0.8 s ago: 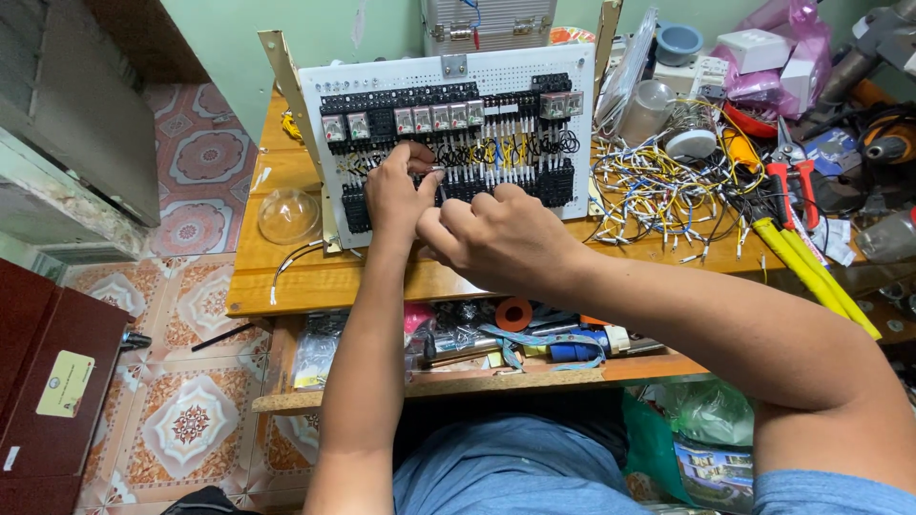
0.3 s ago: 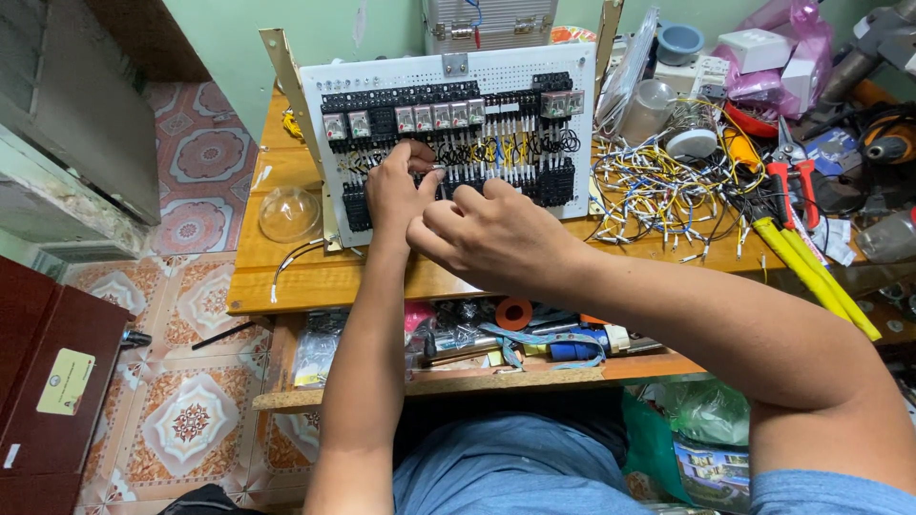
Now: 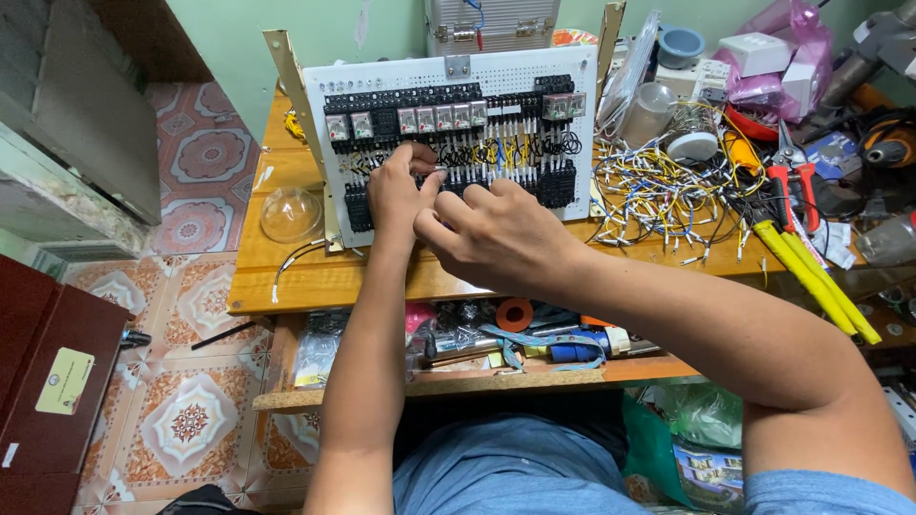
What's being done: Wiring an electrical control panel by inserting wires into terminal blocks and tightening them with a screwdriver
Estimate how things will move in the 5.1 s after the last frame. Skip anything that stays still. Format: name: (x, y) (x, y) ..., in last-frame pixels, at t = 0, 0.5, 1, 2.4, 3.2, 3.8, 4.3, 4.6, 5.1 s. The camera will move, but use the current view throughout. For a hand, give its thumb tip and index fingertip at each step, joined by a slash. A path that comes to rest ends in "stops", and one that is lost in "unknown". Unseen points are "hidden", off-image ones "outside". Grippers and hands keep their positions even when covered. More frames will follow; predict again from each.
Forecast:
orange and blue screwdriver: hidden (463, 245) (531, 263) (538, 261) (537, 262) (536, 263) (527, 193) (495, 146) (450, 143)
left hand: (440, 177)/(432, 162) (436, 164)/(434, 155) (429, 156)/(425, 149) (440, 157)/(439, 154) (441, 156)/(439, 148) (442, 155)/(440, 147) stops
right hand: (438, 231)/(428, 199) (461, 265)/(475, 261) (524, 272)/(536, 258) (539, 266)/(549, 252) (541, 269)/(551, 253) (539, 270)/(549, 254) (530, 207)/(539, 187) (491, 154)/(505, 138) (463, 166)/(456, 157)

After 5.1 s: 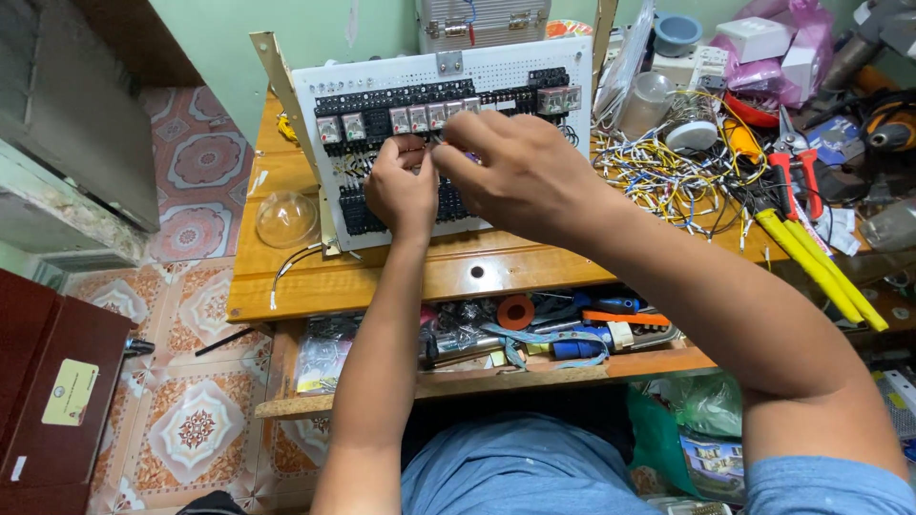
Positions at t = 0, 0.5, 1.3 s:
right hand: (453, 167)/(444, 160) (435, 160)/(436, 140) (444, 151)/(440, 156)

